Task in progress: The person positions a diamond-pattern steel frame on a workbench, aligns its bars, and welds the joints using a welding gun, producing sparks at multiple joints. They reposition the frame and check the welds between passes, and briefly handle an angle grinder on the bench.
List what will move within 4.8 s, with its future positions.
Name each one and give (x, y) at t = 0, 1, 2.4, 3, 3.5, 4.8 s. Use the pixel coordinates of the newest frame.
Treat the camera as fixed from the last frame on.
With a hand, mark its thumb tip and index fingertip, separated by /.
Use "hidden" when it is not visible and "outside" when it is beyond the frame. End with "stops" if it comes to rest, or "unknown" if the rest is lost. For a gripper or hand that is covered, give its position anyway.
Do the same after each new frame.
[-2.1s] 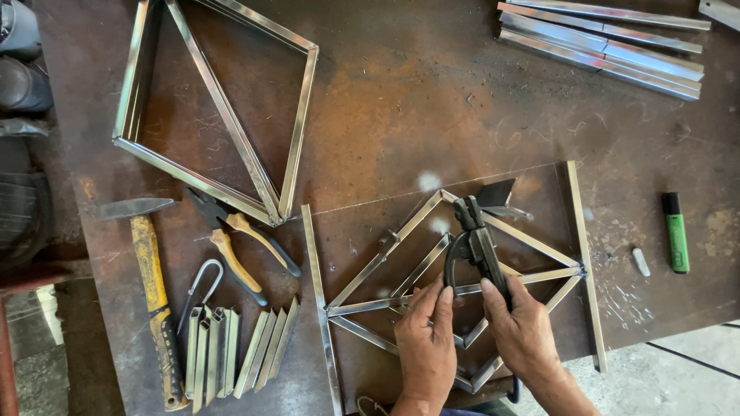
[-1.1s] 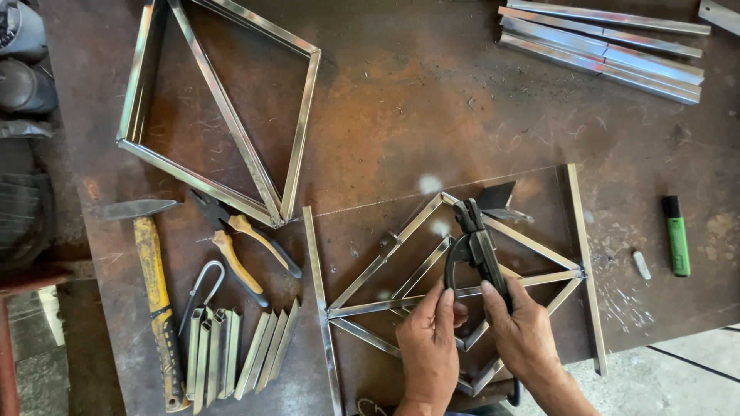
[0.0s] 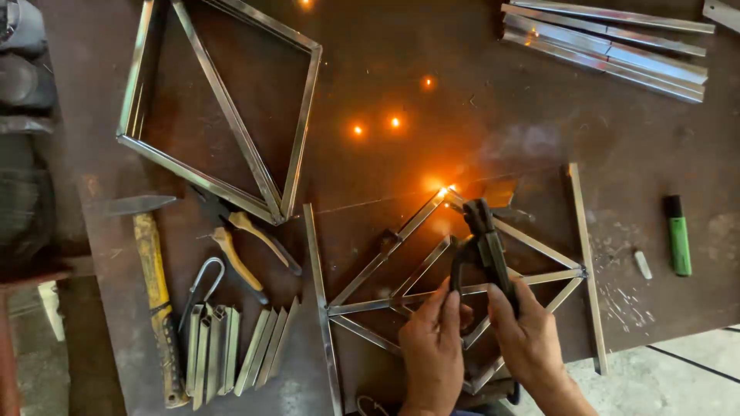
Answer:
black welding electrode holder with rod: (490, 254) (497, 290) (519, 329) (530, 381) (513, 394) (503, 387)
left hand: (457, 301)/(456, 281) (468, 337)/(466, 324) (483, 375)/(478, 370) outside outside outside
right hand: (493, 295)/(491, 291) (501, 329)/(501, 332) (519, 369)/(525, 363) outside/(536, 413) outside/(525, 410) (503, 407)/(514, 405)

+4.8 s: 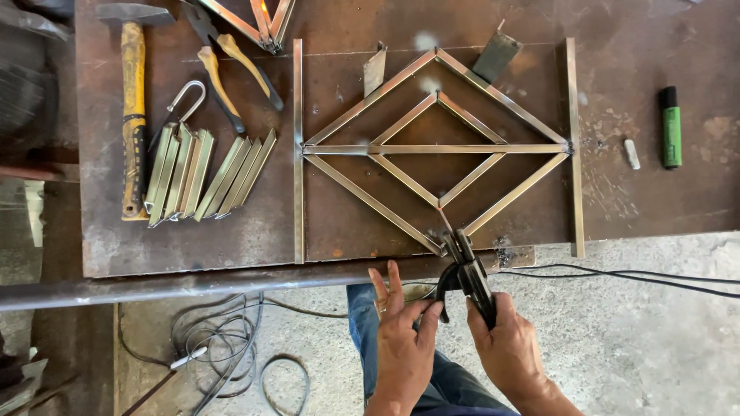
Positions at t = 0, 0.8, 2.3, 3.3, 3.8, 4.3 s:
black welding electrode holder with rod: (473, 280) (474, 280) (495, 325) (489, 329) (487, 326) (408, 235)
left hand: (441, 310)/(438, 314) (444, 311)/(441, 310) (460, 359)/(459, 351) (460, 364)/(457, 367) (452, 367)/(449, 359) (370, 268)/(376, 272)
right hand: (473, 310)/(486, 311) (474, 313)/(488, 312) (495, 356)/(506, 351) (493, 359)/(505, 363) (490, 359)/(498, 347) (415, 276)/(422, 262)

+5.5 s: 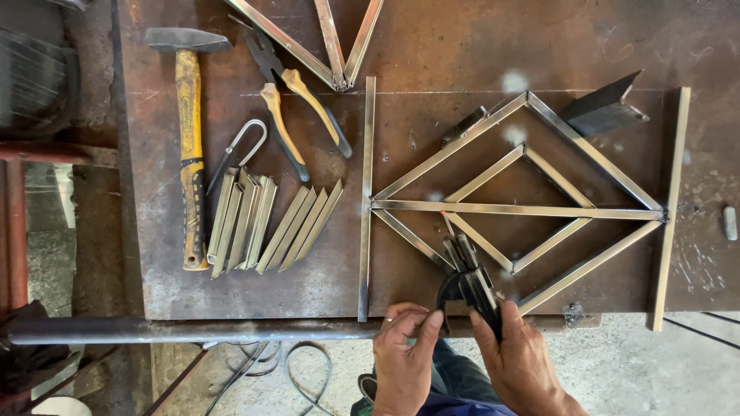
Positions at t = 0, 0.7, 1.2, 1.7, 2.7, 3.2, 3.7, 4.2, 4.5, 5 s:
black welding electrode holder with rod: (476, 289) (473, 285) (478, 289) (478, 285) (489, 275) (482, 274) (485, 277) (513, 286) (606, 322) (620, 301)
left hand: (443, 318)/(439, 328) (435, 320)/(438, 323) (441, 321)/(436, 326) (442, 317)/(438, 326) (452, 318)/(449, 322) (448, 318)/(447, 325) (448, 319)/(448, 325) (475, 326)/(473, 330) (567, 353)/(561, 346) (605, 343)/(585, 334)
right hand: (478, 324)/(492, 324) (472, 317)/(469, 315) (480, 328)/(489, 315) (481, 327)/(481, 318) (489, 313)/(495, 328) (482, 308)/(483, 325) (486, 312)/(481, 320) (512, 324)/(513, 345) (591, 354)/(582, 367) (616, 334)/(621, 332)

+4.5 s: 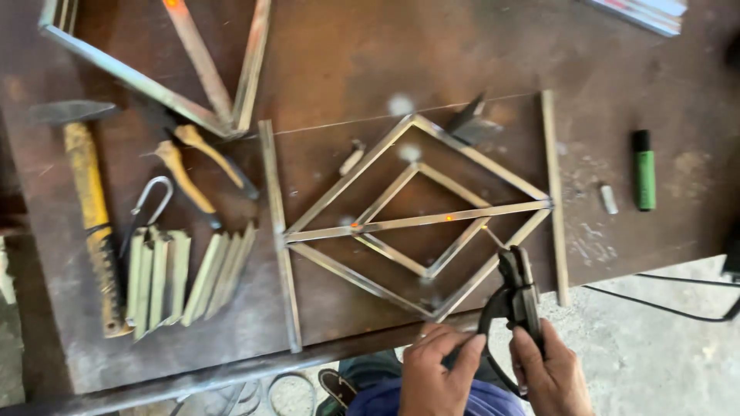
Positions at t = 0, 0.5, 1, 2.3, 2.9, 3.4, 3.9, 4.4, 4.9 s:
black welding electrode holder with rod: (523, 304) (541, 280) (541, 275) (543, 275) (539, 272) (541, 273) (548, 261) (552, 259) (542, 258)
left hand: (479, 344)/(476, 337) (523, 325)/(510, 318) (529, 318)/(512, 309) (527, 320)/(517, 307) (526, 315)/(515, 311) (524, 314)/(511, 305) (540, 317)/(526, 311) (546, 318)/(532, 308) (531, 319)/(515, 310)
right hand: (521, 334)/(516, 348) (544, 310)/(550, 306) (544, 304)/(551, 300) (550, 297)/(544, 281) (546, 302)/(549, 294) (548, 297)/(546, 300) (552, 292)/(548, 296) (558, 283)/(555, 301) (555, 290)/(546, 298)

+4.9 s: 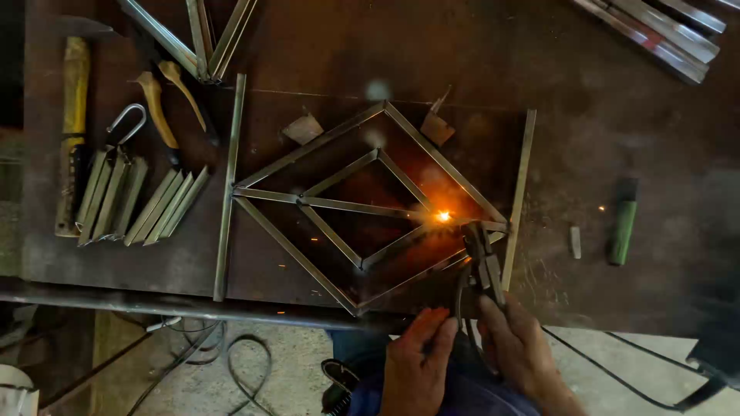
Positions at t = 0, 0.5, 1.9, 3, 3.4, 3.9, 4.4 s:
black welding electrode holder with rod: (487, 273) (484, 271) (477, 274) (476, 272) (475, 268) stops
right hand: (487, 307)/(479, 314) (484, 299)/(478, 313) (477, 296)/(468, 311) (477, 298)/(467, 312) (478, 296)/(462, 299) (477, 297)/(468, 311) (473, 300)/(464, 307)

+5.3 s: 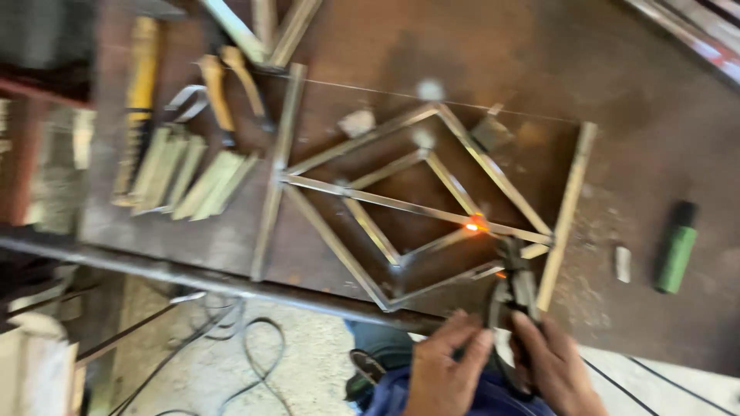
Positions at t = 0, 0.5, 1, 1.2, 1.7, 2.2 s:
black welding electrode holder with rod: (518, 291) (538, 291) (473, 280) (409, 278) (350, 253) (671, 347)
left hand: (488, 341)/(484, 333) (492, 354)/(495, 344) (423, 349)/(427, 345) (355, 338)/(365, 337) (292, 308)/(302, 305) (254, 265)/(248, 265)
right hand: (523, 320)/(515, 340) (547, 318)/(537, 331) (488, 311)/(477, 312) (428, 309)/(423, 314) (363, 291)/(362, 308) (624, 369)/(658, 364)

